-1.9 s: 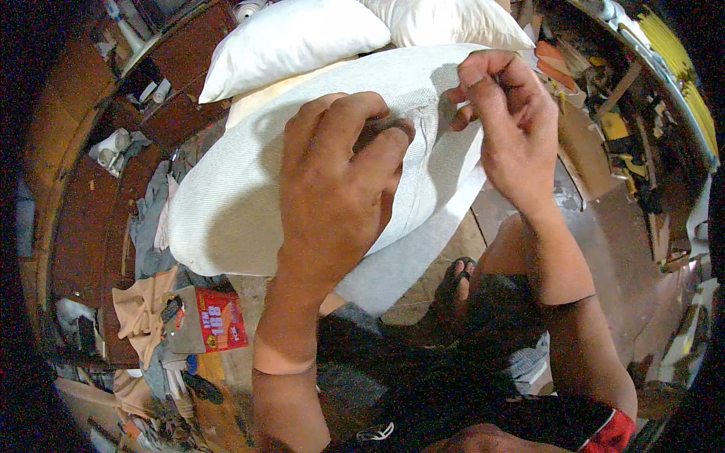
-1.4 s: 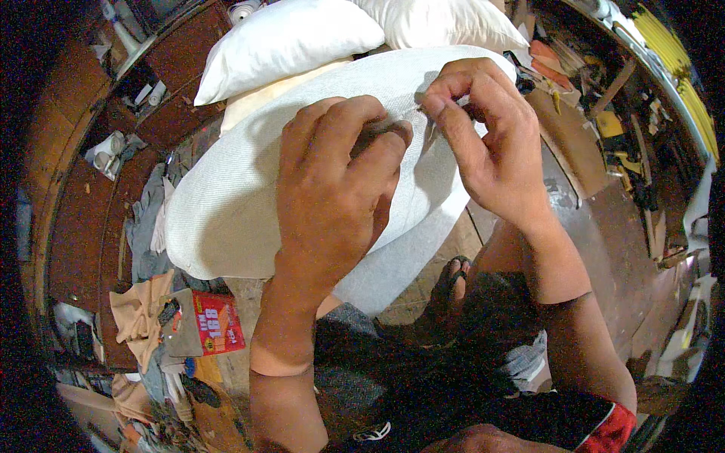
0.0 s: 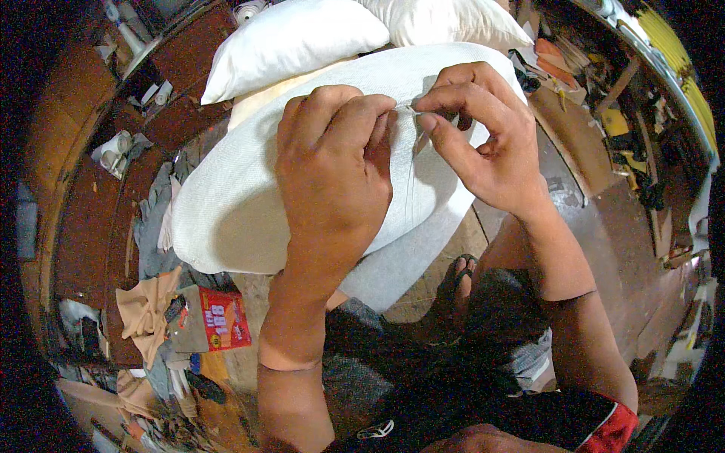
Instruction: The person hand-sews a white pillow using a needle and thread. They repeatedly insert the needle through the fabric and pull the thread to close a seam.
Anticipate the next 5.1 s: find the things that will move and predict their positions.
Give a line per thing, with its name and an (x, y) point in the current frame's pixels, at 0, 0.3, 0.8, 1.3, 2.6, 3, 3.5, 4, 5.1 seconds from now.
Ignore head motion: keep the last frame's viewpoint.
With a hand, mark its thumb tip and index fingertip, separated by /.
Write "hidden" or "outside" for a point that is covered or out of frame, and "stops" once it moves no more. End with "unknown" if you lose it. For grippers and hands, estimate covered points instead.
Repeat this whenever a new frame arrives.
white woven-cover pillow: (340, 156) (339, 157) (353, 151) (362, 145) (387, 135) stops
sewing needle with white thread: (408, 106) (405, 103) (406, 123) (432, 151) (526, 89) (467, 77) (412, 97) (407, 99) (409, 102)
left hand: (384, 123)/(385, 108) (387, 122)/(388, 107) (378, 109)/(375, 96) (364, 107)/(363, 89) (362, 108)/(366, 96) (358, 123)/(355, 108) (358, 135)/(363, 121) (357, 131)/(351, 115) (361, 132)/(355, 112)
right hand: (430, 119)/(427, 106) (425, 113)/(423, 100) (422, 136)/(426, 121) (450, 151)/(433, 159) (536, 95)/(506, 92) (472, 86)/(450, 76) (435, 106)/(429, 96) (427, 119)/(428, 106) (434, 115)/(429, 101)

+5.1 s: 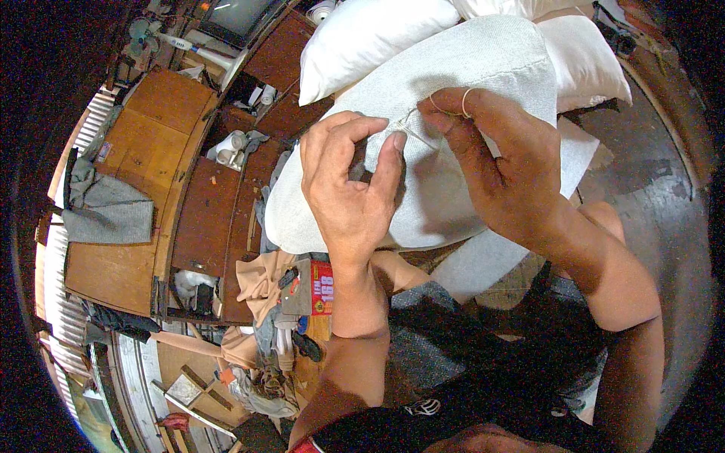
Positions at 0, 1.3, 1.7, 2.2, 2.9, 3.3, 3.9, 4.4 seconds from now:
sewing needle with white thread: (412, 112) (444, 91) (428, 104) (421, 115) (419, 111) (414, 114) stops
right hand: (443, 118)/(436, 104) (465, 94)/(455, 73) (451, 100)/(437, 88) (446, 106)/(438, 101) (456, 104)/(443, 99) (447, 113)/(436, 102) stops

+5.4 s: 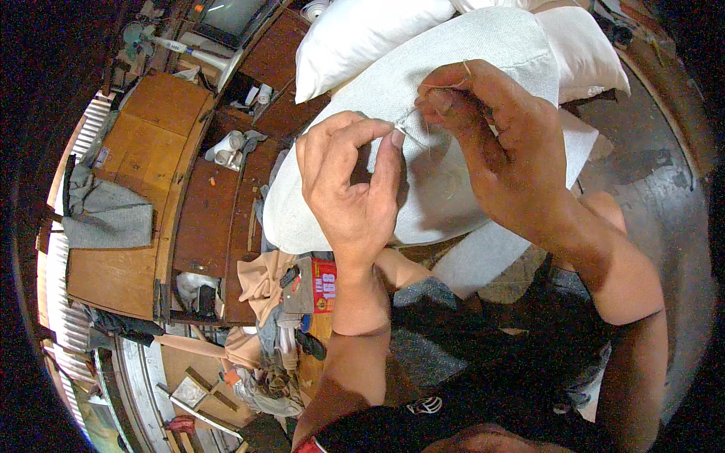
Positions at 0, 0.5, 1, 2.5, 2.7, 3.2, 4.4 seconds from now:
sewing needle with white thread: (412, 110) (411, 109) (416, 106) (420, 105) (420, 106) (421, 109) (209, 187)
left hand: (391, 137)/(385, 129) (390, 136)/(383, 129) (389, 135)/(383, 131) (381, 136)/(378, 121) (394, 138)/(386, 123) (391, 137)/(382, 124) (179, 208)/(182, 199)
right hand: (441, 98)/(434, 93) (441, 97)/(433, 93) (441, 95)/(430, 92) (444, 99)/(434, 92) (442, 99)/(429, 93) (446, 95)/(431, 101) (474, 67)/(477, 53)

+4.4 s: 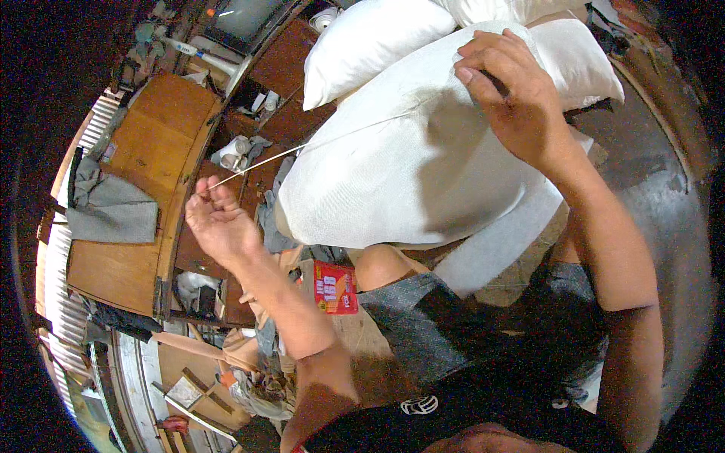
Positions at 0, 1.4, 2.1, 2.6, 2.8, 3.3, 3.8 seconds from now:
sewing needle with white thread: (221, 182) (352, 156) (388, 140) (390, 143) (390, 135) (399, 138) (418, 141)
left hand: (191, 200)/(194, 192) (356, 168)/(334, 154) (384, 150)/(377, 145) (385, 149)/(379, 144) (384, 145)/(379, 142) (380, 144)/(375, 138) (385, 144)/(377, 135)
right hand: (465, 77)/(468, 65) (490, 144)/(461, 119) (451, 114)/(434, 103) (442, 172)/(408, 139) (439, 164)/(403, 132) (451, 114)/(434, 94) (418, 159)/(449, 185)

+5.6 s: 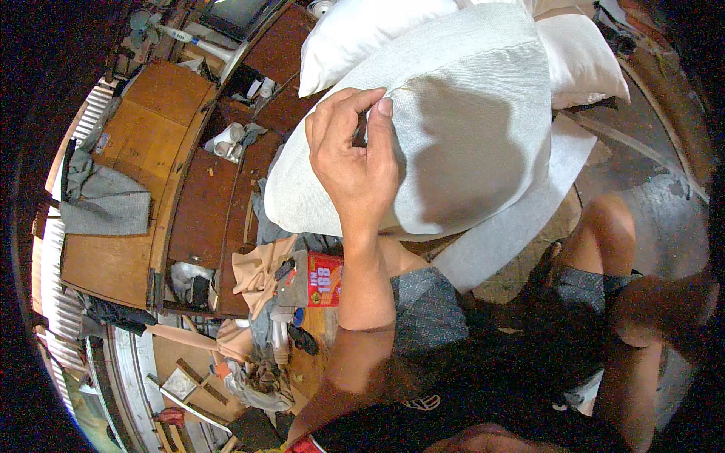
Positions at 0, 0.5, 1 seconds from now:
sewing needle with white thread: hidden (469, 85) (428, 86)
left hand: (384, 103)/(376, 96) (399, 105)/(390, 94) (401, 113)/(392, 100)

